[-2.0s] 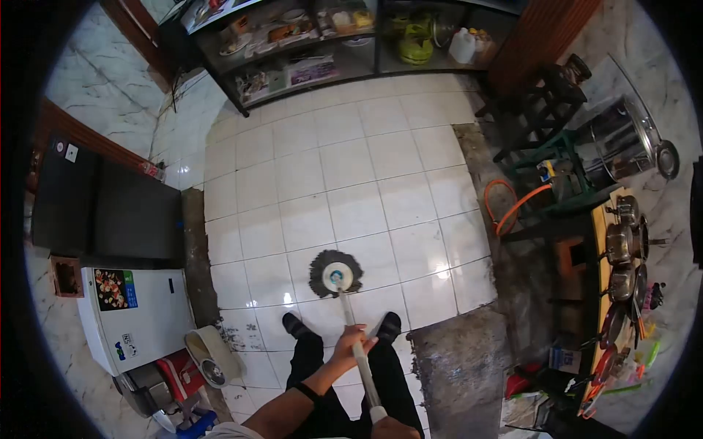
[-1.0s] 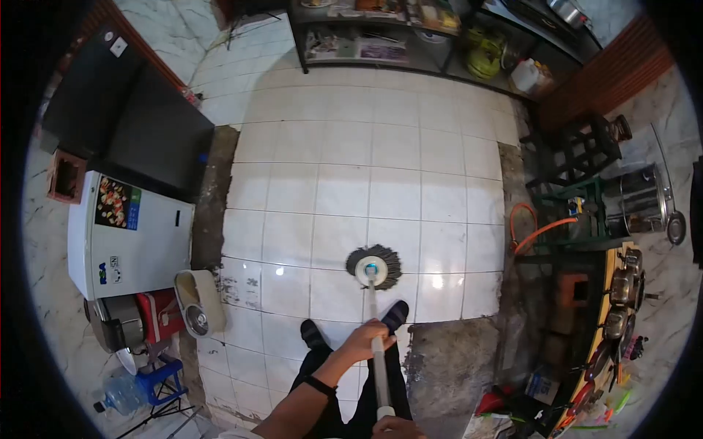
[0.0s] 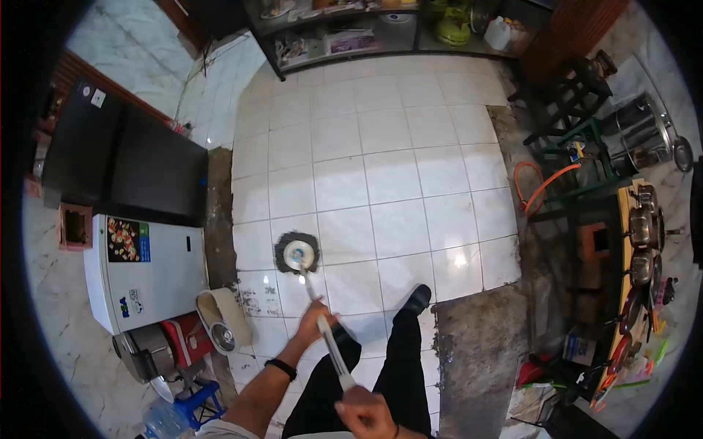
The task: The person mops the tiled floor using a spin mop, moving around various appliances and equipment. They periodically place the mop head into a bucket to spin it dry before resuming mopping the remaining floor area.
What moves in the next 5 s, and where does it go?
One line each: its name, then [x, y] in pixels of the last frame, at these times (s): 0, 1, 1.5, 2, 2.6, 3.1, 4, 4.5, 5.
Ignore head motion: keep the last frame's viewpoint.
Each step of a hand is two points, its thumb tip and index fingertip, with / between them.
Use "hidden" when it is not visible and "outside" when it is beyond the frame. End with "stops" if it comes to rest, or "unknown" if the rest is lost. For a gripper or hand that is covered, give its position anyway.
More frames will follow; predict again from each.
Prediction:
spin mop with round head and long handle: [316, 304] [438, 266] [349, 301] [446, 343] [336, 381] [528, 376] [537, 398] [365, 431] outside
left hand: [339, 316]/[327, 320] [465, 301]/[452, 308] [373, 308]/[363, 313] [477, 350]/[465, 355] [338, 375]/[332, 377] [503, 382]/[495, 386] [515, 400]/[506, 403] [365, 416]/[359, 420] [414, 431]/[404, 434]
right hand: [337, 402]/[353, 416] [587, 332]/[579, 348] [451, 347]/[456, 353] outside outside outside outside outside outside

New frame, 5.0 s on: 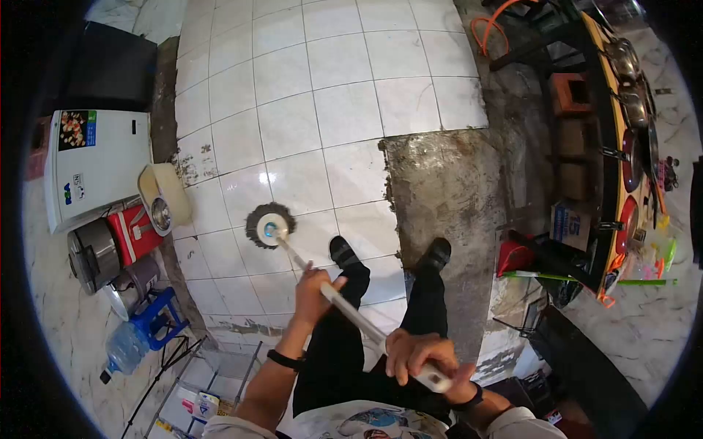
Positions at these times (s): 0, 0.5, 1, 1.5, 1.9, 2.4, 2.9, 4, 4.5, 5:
spin mop with round head and long handle: [309, 271] [543, 278] [559, 291] [550, 297] [555, 304] [494, 326] [556, 321] [391, 378] [381, 367] [319, 353]
left hand: [345, 281]/[330, 287] [541, 300]/[529, 301] [554, 304]/[545, 306] [538, 300]/[528, 306] [551, 314]/[542, 314] [488, 317]/[479, 324] [550, 321]/[544, 326] [425, 362]/[421, 365] [417, 349]/[412, 346] [348, 317]/[345, 322]
right hand: [450, 359]/[412, 373] [594, 365]/[570, 376] [613, 345]/[596, 356] [613, 338]/[594, 354] [608, 377]/[591, 381] [581, 356]/[560, 370] [602, 375]/[589, 382] [496, 401]/[485, 406] [475, 395]/[477, 410] [361, 331]/[375, 371]

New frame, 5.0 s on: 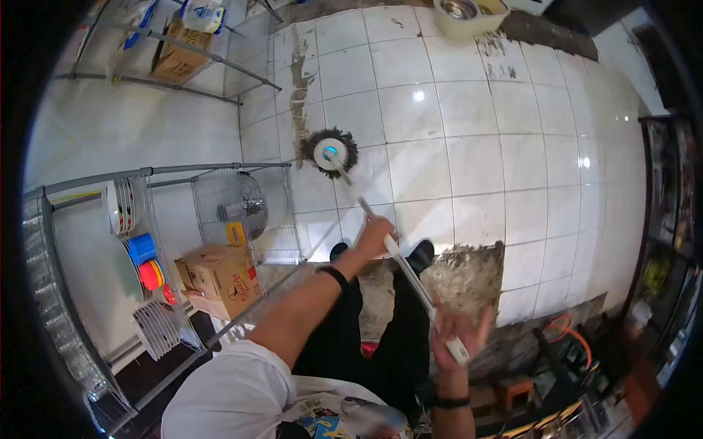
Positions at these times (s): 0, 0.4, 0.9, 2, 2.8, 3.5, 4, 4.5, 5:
spin mop with round head and long handle: [372, 217] [466, 249] [309, 135] [218, 64] [274, 38] [291, 130] outside outside outside
left hand: [395, 240]/[389, 236] [492, 299]/[488, 298] [339, 155]/[340, 153] [251, 70]/[245, 78] [309, 21]/[314, 29] [326, 145]/[328, 154] outside outside [367, 9]/[368, 14]
right hand: [490, 308]/[456, 333] [554, 389]/[509, 389] [412, 119]/[363, 130] [222, 13]/[234, 21] outside [289, 52]/[302, 53] outside outside outside

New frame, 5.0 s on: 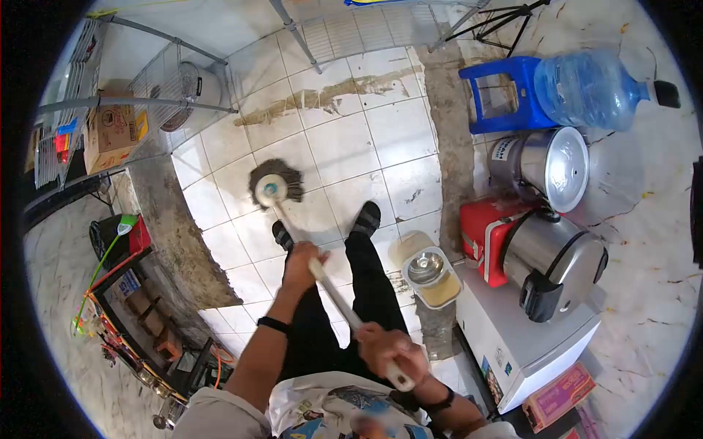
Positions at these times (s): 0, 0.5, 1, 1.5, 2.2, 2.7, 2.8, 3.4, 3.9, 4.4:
spin mop with round head and long handle: [298, 241] [417, 257] [470, 274] [326, 318] [415, 338] [470, 336] [446, 344] [292, 362] [346, 395] [335, 401]
left hand: [329, 255]/[318, 260] [430, 272]/[412, 275] [480, 297]/[469, 293] [353, 308]/[343, 311] [421, 321]/[414, 324] [473, 329]/[472, 328] [455, 337]/[454, 335] [305, 339]/[301, 346] [378, 385]/[368, 385] [365, 393]/[357, 394]
right hand: [405, 342]/[384, 376] [486, 425]/[450, 428] [531, 412]/[489, 415] [422, 418]/[387, 423] outside/[447, 438] [516, 435]/[503, 425] [517, 427]/[501, 420] [341, 411]/[344, 412] outside outside

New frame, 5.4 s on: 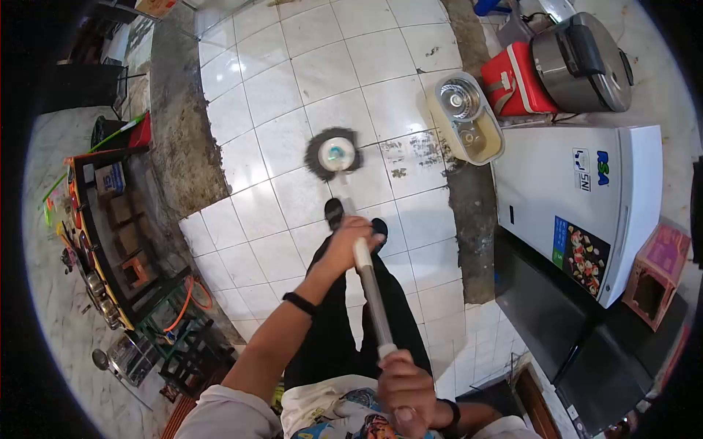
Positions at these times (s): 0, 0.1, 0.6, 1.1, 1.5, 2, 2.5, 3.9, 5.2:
spin mop with round head and long handle: [351, 218] [397, 214] [435, 264] [297, 305] [207, 307] [257, 326] [474, 330] [227, 369] [477, 388]
left hand: [380, 238]/[366, 241] [415, 240]/[400, 240] [453, 290]/[439, 289] [346, 308]/[336, 312] [234, 290]/[232, 296] [295, 314]/[292, 316] [487, 331]/[480, 331] [247, 351]/[246, 354] [476, 380]/[467, 380]
right hand: [394, 409]/[388, 404] [416, 422]/[410, 412] outside/[423, 436] outside [221, 365]/[236, 371] [307, 406]/[312, 409] outside [249, 408]/[258, 408] outside

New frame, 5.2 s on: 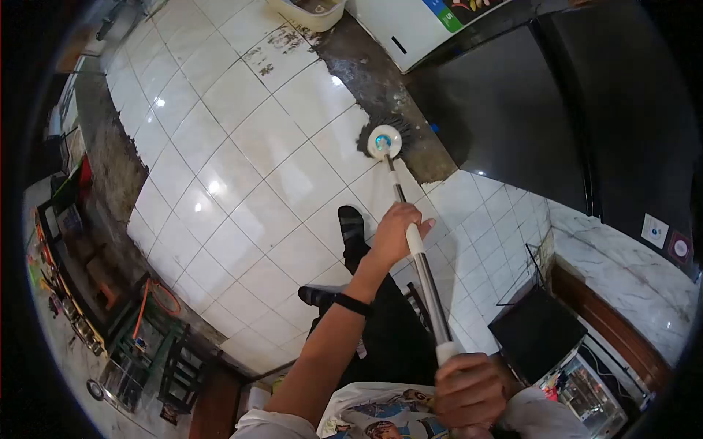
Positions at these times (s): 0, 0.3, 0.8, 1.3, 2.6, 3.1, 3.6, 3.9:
spin mop with round head and long handle: [402, 203] [310, 269] [214, 334] [225, 352] [215, 352] [347, 276] [368, 244] [282, 187]
left hand: [431, 225]/[412, 230] [359, 264]/[351, 271] [240, 312]/[240, 316] [268, 340]/[273, 342] [247, 327]/[248, 333] [390, 291]/[388, 287] [384, 261]/[387, 251] [309, 203]/[306, 191]
right hand: [452, 436]/[443, 423] [442, 422]/[441, 414] [224, 357]/[241, 364] outside [230, 408]/[248, 413] [440, 410]/[443, 390] [446, 351]/[452, 335] [362, 323]/[369, 290]

